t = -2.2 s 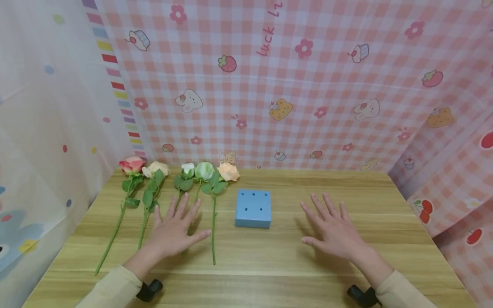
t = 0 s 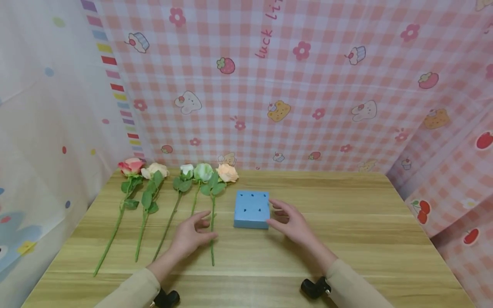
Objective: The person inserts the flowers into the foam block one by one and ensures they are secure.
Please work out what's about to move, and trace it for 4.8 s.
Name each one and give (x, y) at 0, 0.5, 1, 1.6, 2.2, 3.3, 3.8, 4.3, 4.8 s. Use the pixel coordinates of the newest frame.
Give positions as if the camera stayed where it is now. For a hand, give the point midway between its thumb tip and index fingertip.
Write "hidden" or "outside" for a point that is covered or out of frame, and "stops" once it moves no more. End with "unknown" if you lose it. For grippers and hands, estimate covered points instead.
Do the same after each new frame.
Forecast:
peach rose: (213, 204) (213, 204) (213, 203) (215, 204) (220, 198) (246, 162) (254, 151) (261, 144) (265, 148)
left hand: (214, 219) (215, 220) (214, 221) (213, 221) (217, 216) (240, 187) (251, 175) (258, 168) (262, 168)

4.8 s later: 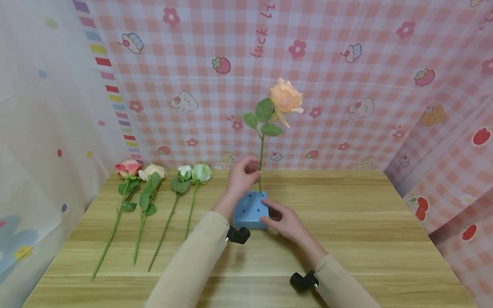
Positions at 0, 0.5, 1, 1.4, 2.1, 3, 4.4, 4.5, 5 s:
peach rose: (262, 147) (264, 151) (266, 156) (270, 162) stops
left hand: (260, 168) (261, 170) (262, 173) (264, 177) (265, 180) (260, 184) (211, 202) (205, 203) (188, 207)

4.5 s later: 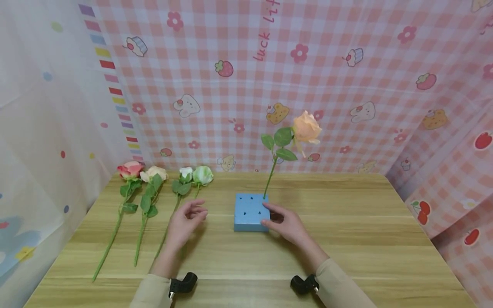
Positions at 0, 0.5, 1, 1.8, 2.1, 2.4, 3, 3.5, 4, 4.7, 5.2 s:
pale green rose: (196, 198) (196, 198) (196, 198) (194, 205) (196, 206) (197, 206) (205, 200) (210, 183) (222, 165) (238, 152) (248, 152)
left hand: (207, 205) (189, 209) (191, 217) (194, 221) (193, 221) (194, 221) (199, 216) (209, 206) (221, 191) (238, 177) (246, 174)

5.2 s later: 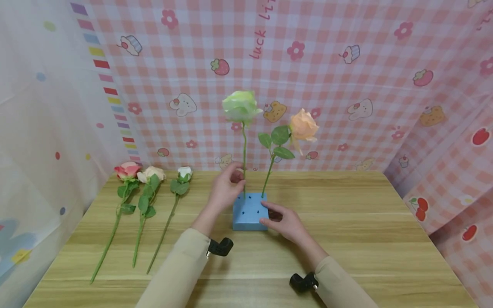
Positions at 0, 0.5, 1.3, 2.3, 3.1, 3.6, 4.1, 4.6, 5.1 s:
pale green rose: (245, 151) (250, 155) (254, 160) (254, 166) stops
left hand: (244, 173) (249, 173) (251, 175) (251, 181) (250, 184) (247, 188) (242, 195) (231, 204) (207, 204)

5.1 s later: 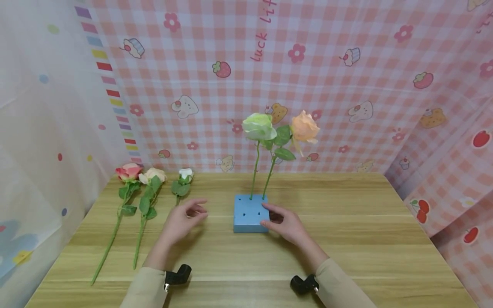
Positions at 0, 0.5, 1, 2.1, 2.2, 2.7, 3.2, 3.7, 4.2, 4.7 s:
pink-red rose: (120, 216) (120, 216) (120, 216) (120, 216) (120, 216) (120, 216) (117, 218) (118, 216) (116, 206) (118, 193)
left hand: (208, 205) (181, 205) (148, 204) (122, 222) (122, 224) (120, 231) (119, 232) (119, 231) (121, 224) (126, 216)

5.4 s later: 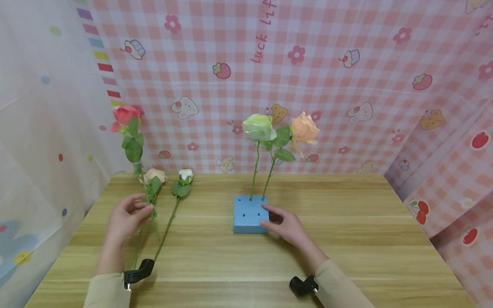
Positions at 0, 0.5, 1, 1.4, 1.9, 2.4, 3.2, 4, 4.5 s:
pink-red rose: (140, 175) (170, 165) (192, 158) (211, 152) (229, 151) (235, 152) (239, 157) (239, 162) (238, 163)
left hand: (153, 199) (179, 191) (202, 185) (218, 180) (233, 176) (239, 176) (242, 180) (241, 184) (241, 186)

